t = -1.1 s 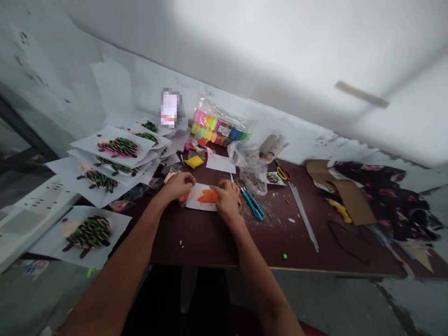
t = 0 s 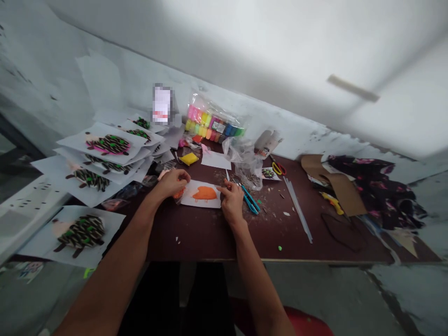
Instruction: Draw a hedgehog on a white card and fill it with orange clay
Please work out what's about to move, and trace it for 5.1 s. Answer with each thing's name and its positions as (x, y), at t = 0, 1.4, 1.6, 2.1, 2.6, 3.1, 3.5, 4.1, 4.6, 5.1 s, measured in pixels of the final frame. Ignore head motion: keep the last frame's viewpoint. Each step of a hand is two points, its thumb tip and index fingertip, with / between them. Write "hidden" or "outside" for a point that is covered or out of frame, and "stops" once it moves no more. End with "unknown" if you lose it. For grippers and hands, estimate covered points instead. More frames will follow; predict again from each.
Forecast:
small bag of orange clay: (177, 194) (181, 182) (186, 177) (189, 177) (197, 179) (212, 160) (210, 166) (229, 187) stops
small clear bag of dark clay: hidden hidden hidden hidden hidden hidden (190, 147) (190, 147) (184, 149) (181, 163)
left hand: (182, 182)/(189, 182) (188, 169)/(188, 169) (188, 173)/(188, 164) (192, 169)/(189, 167) (199, 177)/(199, 170) (187, 162)/(185, 161) (184, 172)/(192, 170) (185, 174)/(194, 174) (186, 173)/(195, 172) (193, 163)/(196, 164)
right hand: (225, 194)/(214, 188) (227, 195)/(223, 196) (227, 199)/(221, 198) (227, 202)/(218, 201) (206, 179)/(205, 182) (221, 164)/(217, 165) (220, 167)/(218, 164) (195, 158)/(192, 157) (194, 153)/(194, 156) (197, 168)/(197, 169)

